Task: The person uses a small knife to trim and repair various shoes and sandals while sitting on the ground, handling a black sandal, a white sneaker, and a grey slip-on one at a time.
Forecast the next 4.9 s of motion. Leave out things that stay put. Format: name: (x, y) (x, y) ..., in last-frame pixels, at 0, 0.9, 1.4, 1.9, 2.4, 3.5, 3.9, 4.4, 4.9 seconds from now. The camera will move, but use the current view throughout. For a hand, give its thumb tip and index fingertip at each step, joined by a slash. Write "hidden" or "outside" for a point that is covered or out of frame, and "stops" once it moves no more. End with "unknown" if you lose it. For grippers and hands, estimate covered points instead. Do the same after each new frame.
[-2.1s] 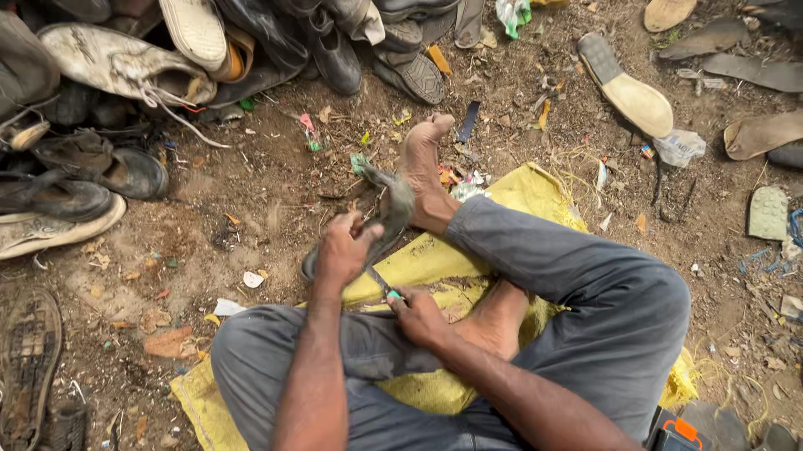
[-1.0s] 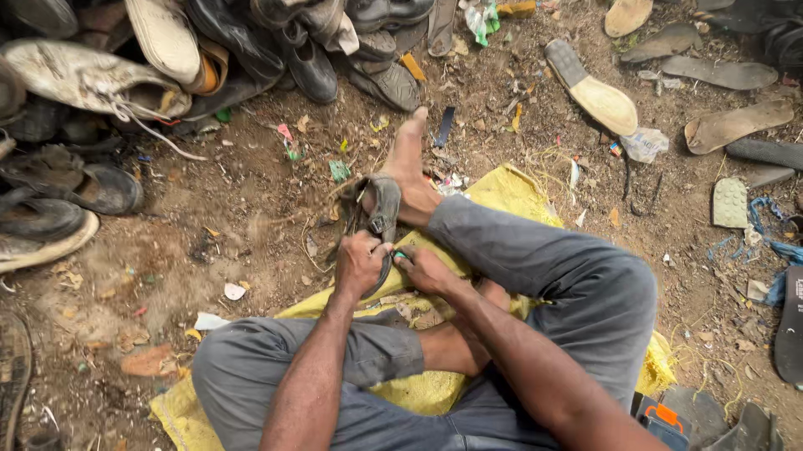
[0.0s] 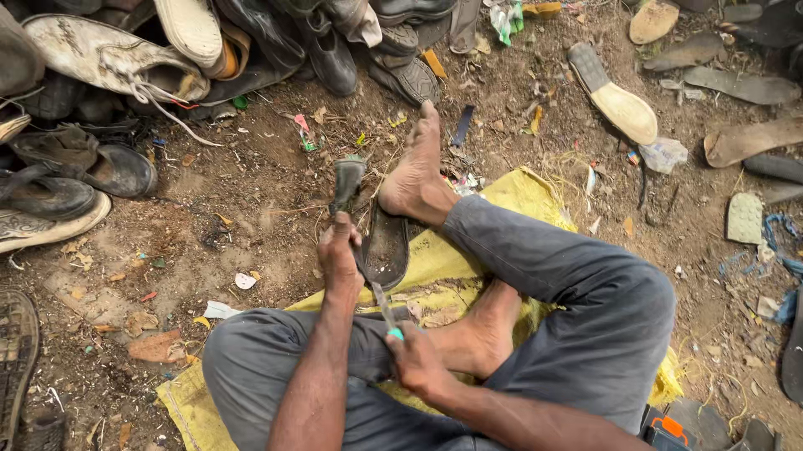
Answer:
small knife with teal handle: (386, 313) (361, 274) (592, 274) (726, 304) (223, 283) (424, 251) (419, 251) (422, 248) (400, 249)
black sandal upper: (346, 200) (327, 232) (262, 272) (222, 246) (165, 339) hidden hidden hidden hidden
left hand: (348, 213)/(353, 225) (338, 266)/(328, 276) (267, 285)/(248, 296) (208, 244)/(196, 247) (234, 346)/(197, 343) (370, 261)/(360, 263) (382, 266)/(362, 262) (383, 268)/(361, 263) (376, 246)/(364, 246)
right hand: (389, 328)/(391, 330) (366, 282)/(352, 276) (578, 280)/(575, 258) (585, 223)/(585, 201) (242, 308)/(256, 295) (439, 266)/(435, 252) (440, 268)/(435, 260) (439, 263)/(432, 250) (419, 257)/(407, 250)

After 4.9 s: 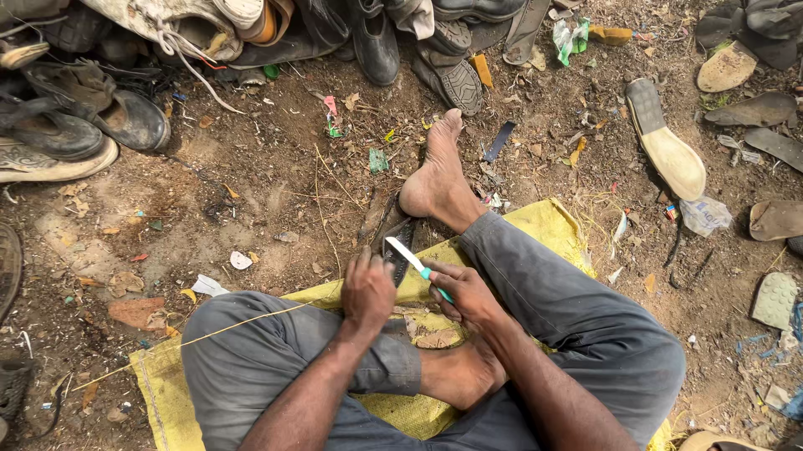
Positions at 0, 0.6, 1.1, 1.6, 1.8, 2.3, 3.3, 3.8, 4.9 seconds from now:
small knife with teal handle: (417, 263) (423, 261) (428, 260) (398, 262) (361, 244) (369, 235) (540, 176) (582, 162) (488, 271)
dark thin insole: (395, 251) (800, 111) hidden hidden hidden hidden hidden hidden hidden
dusty grey-black strap shoe: (48, 130) (48, 130) (48, 130) (48, 130) (48, 130) outside (272, 224) (274, 222) (300, 207)
left hand: (393, 255)/(380, 251) (573, 207)/(609, 130) (370, 256)/(357, 267) outside (7, 283)/outside (81, 126)/(42, 101) (308, 224)/(297, 212) (309, 220)/(300, 212) (280, 218)/(278, 190)
right hand: (436, 276)/(423, 264) (427, 301)/(426, 300) (437, 281)/(439, 263) (410, 282)/(410, 259) (375, 268)/(370, 242) (374, 251)/(375, 226) (559, 177)/(554, 173) (601, 175)/(596, 166) (504, 296)/(501, 271)

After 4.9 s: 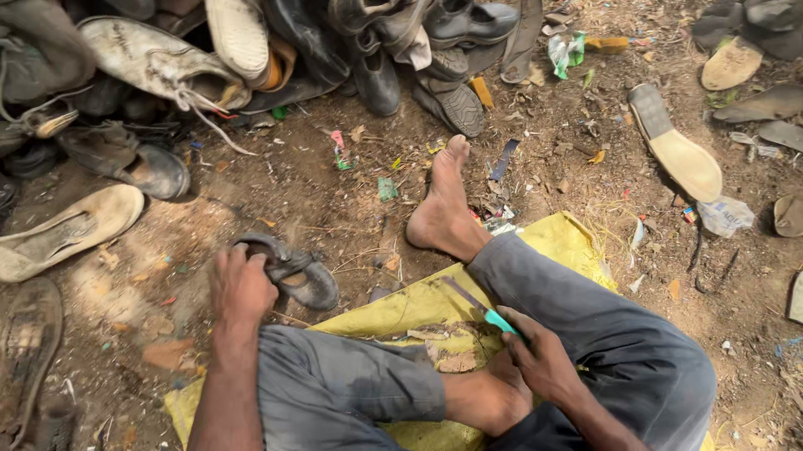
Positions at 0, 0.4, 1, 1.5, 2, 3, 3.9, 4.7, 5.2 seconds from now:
small knife with teal handle: (483, 309) (549, 198) (327, 247) (294, 205) (353, 186) (391, 241) (398, 302) (398, 285) (399, 276)
dusty grey-black strap shoe: (286, 269) (250, 292) (263, 313) (212, 309) (216, 305) (226, 291) (339, 270) (340, 251) (340, 279)
left hand: (267, 284)/(262, 255) (254, 314)/(234, 288) (269, 317)/(224, 306) (215, 309)/(175, 308) (219, 306)/(182, 305) (223, 288)/(212, 283) (351, 286)/(345, 274) (381, 251)/(369, 246) (383, 276)/(376, 271)
right hand: (503, 334)/(496, 308) (560, 205)/(548, 188) (331, 243)/(328, 233) (298, 203)/(297, 202) (360, 184)/(357, 181) (422, 259)/(420, 268) (408, 319)/(410, 306) unknown

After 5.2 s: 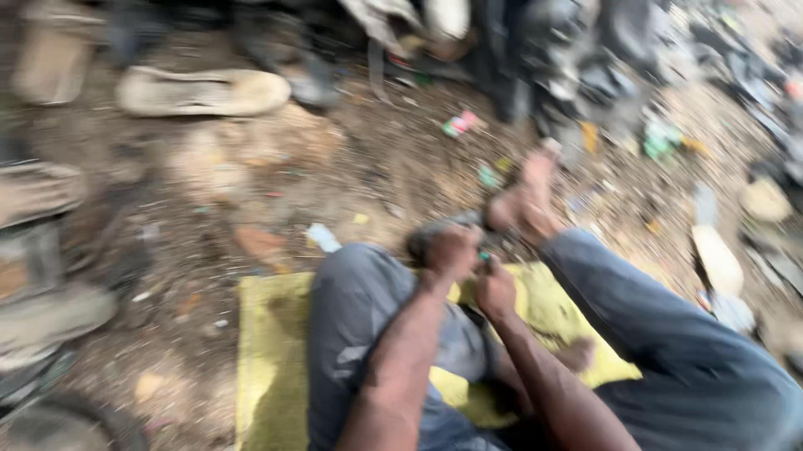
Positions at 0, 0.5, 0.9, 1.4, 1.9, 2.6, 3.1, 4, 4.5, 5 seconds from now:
small knife with teal handle: (483, 257) (470, 280) (464, 278) (466, 274) (466, 311) (535, 285) (512, 277) (508, 279) (489, 309) (495, 306)
dusty grey-black strap shoe: (439, 236) (459, 233) (470, 234) (478, 235) (494, 239) (486, 241) (503, 236) (509, 240) (505, 253) (526, 245)
left hand: (475, 250)/(471, 243) (461, 245)/(460, 233) (465, 246)/(454, 235) (471, 248)/(463, 238) (486, 253)/(479, 240) (498, 256)/(492, 251) (513, 252)/(495, 256) (519, 251)/(502, 263) (508, 231)/(505, 239) (524, 239)/(523, 243)
right hand: (479, 269)/(480, 266) (471, 295)/(475, 290) (469, 293)/(463, 307) (465, 286)/(459, 294) (473, 325)/(472, 333) (535, 306)/(525, 322) (513, 286)/(510, 302) (504, 289)/(497, 307) (487, 317)/(480, 325) (489, 318)/(482, 329)

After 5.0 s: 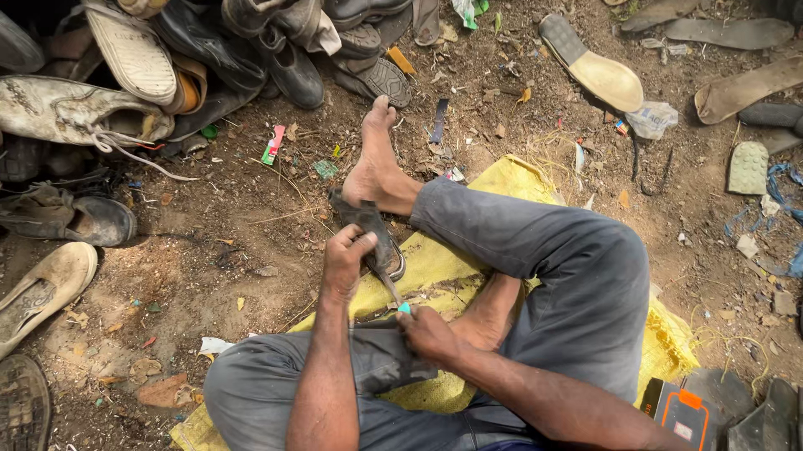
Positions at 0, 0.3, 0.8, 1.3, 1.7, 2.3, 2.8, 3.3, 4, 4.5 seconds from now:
small knife with teal handle: (398, 298) (394, 301) (388, 272) (381, 295) (375, 295) (384, 283) (380, 272) (382, 296) (366, 319) (369, 344)
dusty grey-black strap shoe: (370, 238) (381, 250) (323, 275) (322, 284) (326, 277) (341, 270) (349, 258) (343, 261) (336, 271) (346, 264)
left hand: (362, 236)/(367, 238) (365, 265)/(374, 260) (372, 255)/(370, 250) (360, 244)/(352, 244) (349, 240)/(345, 246) (374, 261)/(356, 261) (364, 263)/(355, 263) (359, 268)/(352, 267) (343, 294)/(329, 286) (365, 283)/(359, 281)
right hand: (397, 314)/(399, 327) (400, 314)/(402, 331) (387, 282)/(395, 297) (384, 302)/(395, 318) (379, 310)/(388, 323) (384, 287)/(393, 302) (380, 280)/(390, 290) (384, 297)/(392, 302) (379, 326)/(382, 345) (380, 358)/(388, 382)

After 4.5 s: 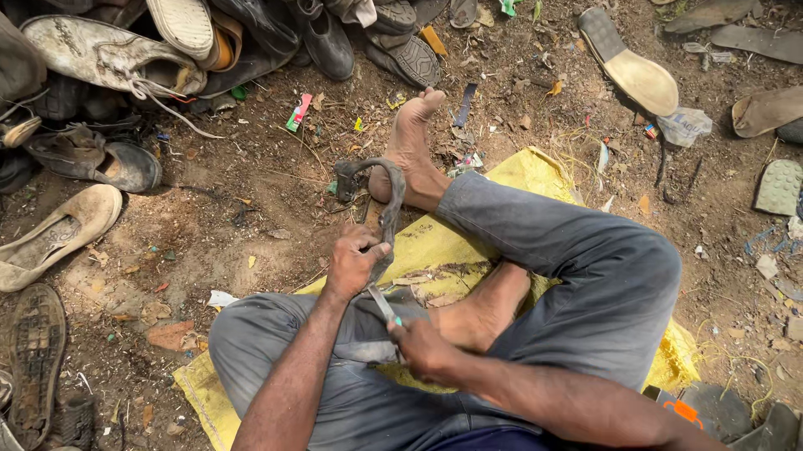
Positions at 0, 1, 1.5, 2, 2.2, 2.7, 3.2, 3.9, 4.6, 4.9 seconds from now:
small knife with teal handle: (384, 307) (405, 249) (380, 290) (415, 286) (427, 250) (419, 257) (421, 272) (404, 259) (416, 257) (417, 237)
dusty grey-black strap shoe: (373, 225) (388, 256) (383, 256) (381, 244) (381, 244) (390, 248) (387, 244) (379, 245) (389, 240) (194, 297)
grey-black shoe upper with green tag: hidden (317, 218) (315, 227) (274, 253) (315, 223) (351, 211) (345, 211) (248, 188) hidden hidden
left hand: (387, 249)/(382, 246) (367, 257)/(335, 254) (350, 259)/(340, 271) (263, 279)/(265, 289) (349, 236)/(326, 225) (406, 274)/(376, 236) (408, 279)/(374, 235) (276, 193)/(241, 189) (373, 255)/(367, 266) (217, 322)/(233, 328)
right hand: (393, 322)/(397, 345) (413, 267)/(411, 244) (400, 299)/(396, 302) (429, 310)/(413, 292) (436, 268)/(427, 249) (436, 273)/(427, 257) (434, 282)/(423, 266) (423, 275)/(411, 259) (422, 267)/(410, 246) (428, 255)/(422, 235)

